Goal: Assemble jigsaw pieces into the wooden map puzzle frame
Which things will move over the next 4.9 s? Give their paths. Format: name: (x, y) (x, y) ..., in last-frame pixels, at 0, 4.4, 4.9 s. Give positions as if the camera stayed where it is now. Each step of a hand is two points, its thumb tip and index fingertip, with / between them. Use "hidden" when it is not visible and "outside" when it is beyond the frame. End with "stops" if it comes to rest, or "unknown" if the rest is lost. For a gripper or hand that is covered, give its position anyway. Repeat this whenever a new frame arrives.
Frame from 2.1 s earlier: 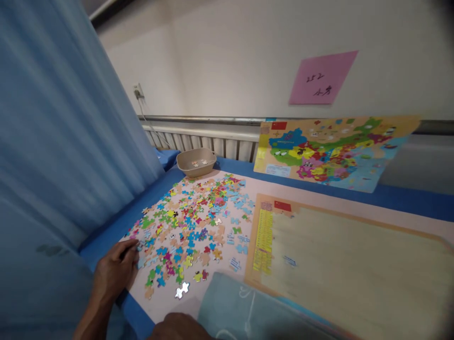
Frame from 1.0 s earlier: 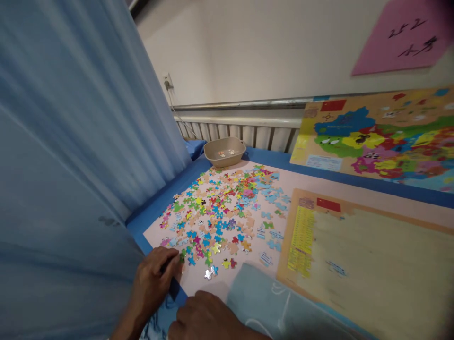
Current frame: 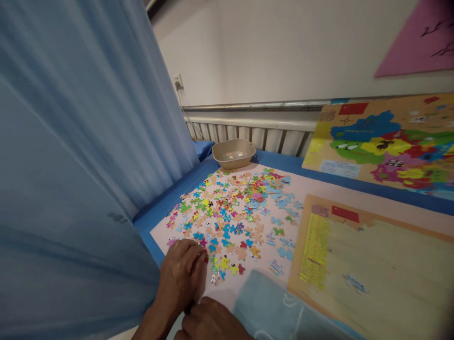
left hand: (202, 252)/(206, 256) (232, 249)/(231, 253) unknown

